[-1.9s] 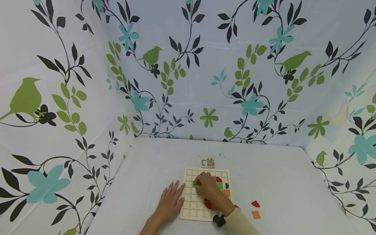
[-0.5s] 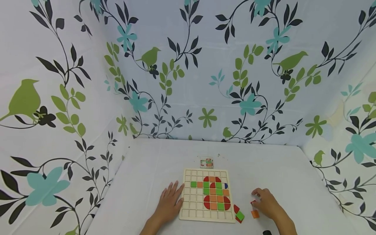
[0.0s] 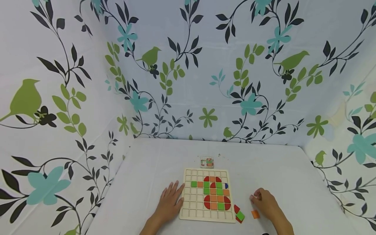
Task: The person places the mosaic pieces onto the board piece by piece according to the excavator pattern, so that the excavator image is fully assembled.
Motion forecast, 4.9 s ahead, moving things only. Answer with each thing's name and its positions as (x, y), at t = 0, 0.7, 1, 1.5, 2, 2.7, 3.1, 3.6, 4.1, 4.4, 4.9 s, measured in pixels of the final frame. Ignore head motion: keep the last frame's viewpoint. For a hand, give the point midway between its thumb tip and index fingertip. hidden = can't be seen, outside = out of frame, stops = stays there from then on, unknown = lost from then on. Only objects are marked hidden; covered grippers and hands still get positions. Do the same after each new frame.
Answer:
red quarter-circle tile: (253, 200) (250, 195) (247, 191) (238, 176) (205, 175) (187, 184) stops
orange square tile: (255, 214) (255, 214) (255, 214) (255, 214) (255, 214) (255, 214) (255, 214) (255, 214) (255, 213) (255, 212) (254, 206)
right hand: (249, 197) (246, 195) (243, 191) (234, 177) (202, 174) (184, 185) (184, 185) (200, 186) (242, 201) (249, 211) (249, 206)

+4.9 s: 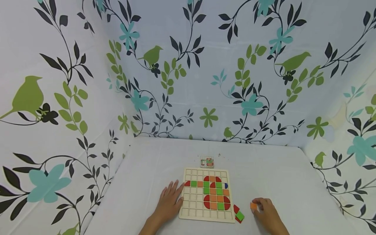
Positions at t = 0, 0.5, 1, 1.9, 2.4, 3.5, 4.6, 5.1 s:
orange square tile: (254, 206) (253, 204) (245, 192) (217, 183) (190, 188) (188, 189) stops
right hand: (249, 206) (249, 203) (241, 191) (213, 181) (187, 188) (184, 190) (236, 210) (242, 210)

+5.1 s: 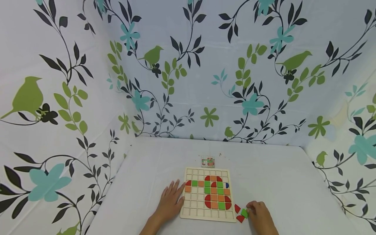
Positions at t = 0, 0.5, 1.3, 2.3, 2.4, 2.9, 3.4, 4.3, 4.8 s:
green square tile: (244, 213) (248, 206) (241, 189) (187, 195) stops
right hand: (243, 210) (245, 207) (237, 188) (184, 195) (184, 196) (184, 197) (183, 198) (231, 203) (233, 208)

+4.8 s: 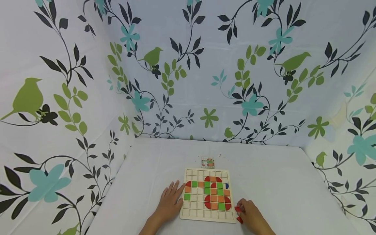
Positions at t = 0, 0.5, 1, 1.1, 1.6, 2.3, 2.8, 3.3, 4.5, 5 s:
red quarter-circle tile: (237, 209) (239, 205) (241, 202) (241, 202) (238, 196) (221, 186) (190, 198) (186, 201) stops
right hand: (233, 209) (234, 204) (236, 203) (236, 202) (234, 197) (216, 186) (187, 197) (182, 202) stops

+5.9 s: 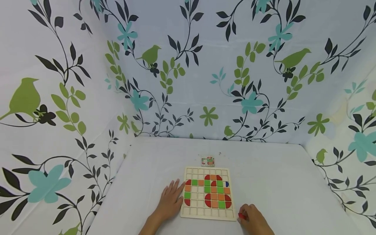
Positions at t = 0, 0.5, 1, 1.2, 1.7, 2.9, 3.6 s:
red quarter-circle tile: (241, 215) (245, 211) (247, 210) (247, 210) (250, 201) (214, 185) (194, 202)
right hand: (235, 216) (238, 213) (240, 211) (240, 211) (244, 202) (209, 191) (189, 203)

